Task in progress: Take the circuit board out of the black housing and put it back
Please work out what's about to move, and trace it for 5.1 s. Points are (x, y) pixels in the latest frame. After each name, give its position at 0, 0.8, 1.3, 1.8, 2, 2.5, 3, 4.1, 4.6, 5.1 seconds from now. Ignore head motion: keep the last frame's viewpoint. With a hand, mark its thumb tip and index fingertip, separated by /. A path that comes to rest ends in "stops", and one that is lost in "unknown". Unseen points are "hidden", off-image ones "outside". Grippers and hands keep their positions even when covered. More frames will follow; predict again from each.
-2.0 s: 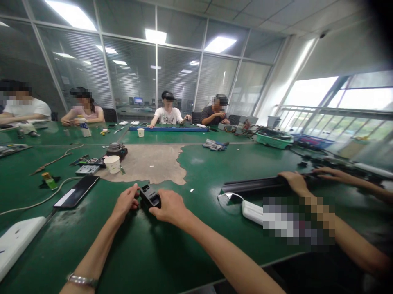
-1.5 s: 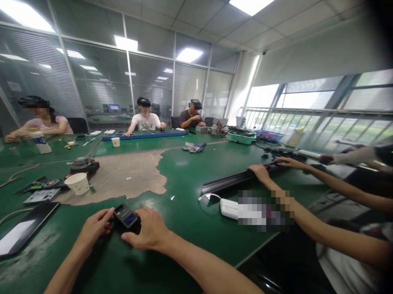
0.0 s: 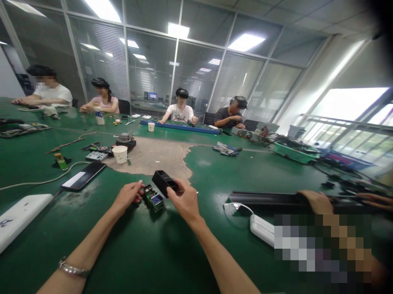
black plastic housing: (165, 183) (154, 197) (157, 189) (171, 188) (171, 189) (160, 187) (153, 196) (166, 189) (151, 193) (152, 200)
left hand: (144, 181)/(145, 187) (144, 181)/(145, 185) (143, 180)/(144, 185) (143, 179)/(145, 186) (143, 178)/(145, 185) (143, 179)/(144, 184) (140, 180)/(143, 183) (139, 179)/(144, 186) (133, 179)/(140, 184) (139, 179)/(143, 187)
right hand: (170, 189)/(171, 182) (153, 208)/(162, 190) (158, 199)/(161, 194) (172, 197)/(177, 192) (171, 200)/(177, 190) (163, 196)/(165, 190) (154, 210)/(160, 190) (170, 197)/(173, 185) (155, 202)/(157, 188) (153, 207)/(158, 192)

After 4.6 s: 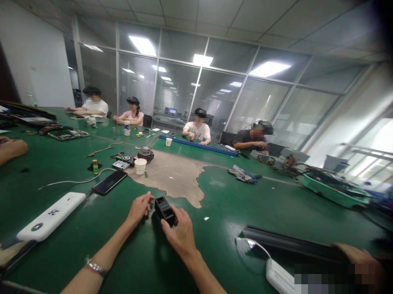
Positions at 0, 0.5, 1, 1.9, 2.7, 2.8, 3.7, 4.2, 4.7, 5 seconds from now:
black plastic housing: (165, 211) (164, 217) (168, 212) (181, 205) (166, 215) (167, 214) (181, 207) (177, 202) (168, 207) (168, 208)
left hand: (150, 194)/(154, 199) (155, 194)/(157, 203) (156, 195)/(158, 203) (154, 192)/(158, 200) (162, 199)/(161, 202) (163, 198)/(162, 202) (156, 193)/(158, 200) (156, 193)/(158, 200) (158, 192)/(159, 201) (159, 193)/(158, 199)
right hand: (167, 221)/(170, 207) (165, 226)/(170, 211) (169, 221)/(173, 209) (182, 211)/(184, 203) (166, 227)/(172, 208) (168, 227)/(172, 207) (184, 217)/(188, 203) (182, 211)/(186, 199) (172, 223)/(176, 205) (172, 223)/(175, 205)

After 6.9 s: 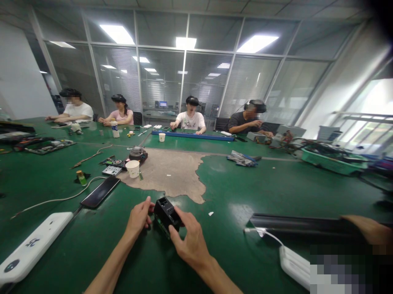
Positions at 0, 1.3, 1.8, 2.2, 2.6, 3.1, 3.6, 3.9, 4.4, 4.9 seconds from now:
black plastic housing: (168, 214) (166, 215) (167, 222) (164, 221) (163, 214) (182, 204) (180, 211) (168, 213) (161, 221) (163, 223)
left hand: (151, 199)/(155, 206) (156, 201)/(156, 206) (158, 207)/(158, 208) (156, 202)/(157, 205) (151, 199)/(154, 208) (154, 214)/(154, 210) (156, 216)/(157, 214) (157, 216)/(156, 216) (150, 215)/(152, 210) (154, 219)/(156, 213)
right hand: (175, 228)/(174, 207) (172, 232)/(169, 213) (171, 235)/(167, 217) (163, 237)/(168, 215) (165, 230)/(171, 210) (184, 214)/(190, 200) (183, 220)/(184, 206) (170, 225)/(174, 208) (163, 236)/(165, 217) (164, 238)/(166, 220)

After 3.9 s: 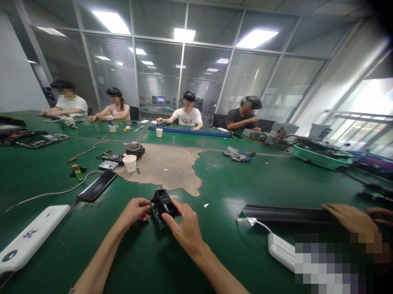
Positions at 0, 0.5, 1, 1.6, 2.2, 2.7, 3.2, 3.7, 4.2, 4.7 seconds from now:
black plastic housing: (165, 203) (158, 212) (160, 213) (178, 201) (178, 203) (161, 207) (160, 213) (158, 210) (175, 195) (179, 204)
left hand: (154, 207)/(153, 207) (147, 207)/(150, 202) (152, 210)/(153, 205) (153, 209)/(153, 205) (154, 206)/(152, 208) (153, 208)/(152, 206) (148, 208)/(150, 202) stops
right hand: (167, 214)/(171, 199) (160, 225)/(162, 207) (161, 227)/(163, 210) (181, 209)/(181, 200) (179, 211)/(180, 202) (164, 221)/(167, 207) (160, 226)/(165, 208) (159, 221)/(162, 214) (178, 205)/(180, 196) (182, 219)/(188, 207)

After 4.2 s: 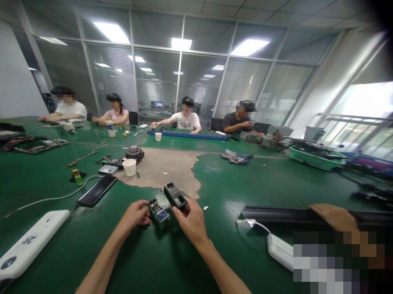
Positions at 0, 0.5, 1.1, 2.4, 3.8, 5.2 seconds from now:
black plastic housing: (175, 198) (179, 207) (179, 204) (161, 208) (159, 212) (177, 209)
left hand: (152, 208)/(151, 203) (153, 207)/(153, 204) (155, 207)/(154, 206) (148, 196)/(150, 202) (148, 198)/(149, 205) (151, 202)/(151, 204)
right hand: (178, 208)/(179, 198) (182, 221)/(188, 209) (182, 212)/(183, 202) (164, 220)/(168, 204) (161, 224)/(165, 208) (178, 223)/(183, 206)

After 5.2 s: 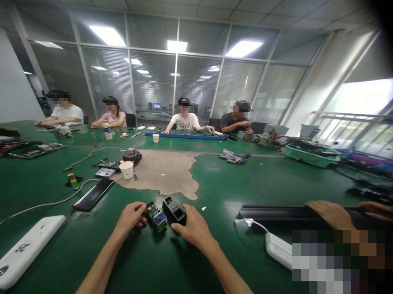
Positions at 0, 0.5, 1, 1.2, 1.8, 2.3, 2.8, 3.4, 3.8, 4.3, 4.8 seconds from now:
black plastic housing: (174, 211) (175, 208) (157, 209) (157, 209) (156, 216) (156, 215) (166, 200) (176, 210) (177, 209) (169, 203) (158, 210)
right hand: (175, 225)/(181, 207) (178, 219)/(181, 209) (160, 219)/(164, 209) (158, 220)/(163, 206) (156, 229)/(163, 207) (156, 227)/(160, 218) (169, 212)/(170, 203) (177, 225)/(182, 209) (178, 223)/(186, 207) (172, 211)/(173, 209) (159, 219)/(163, 215)

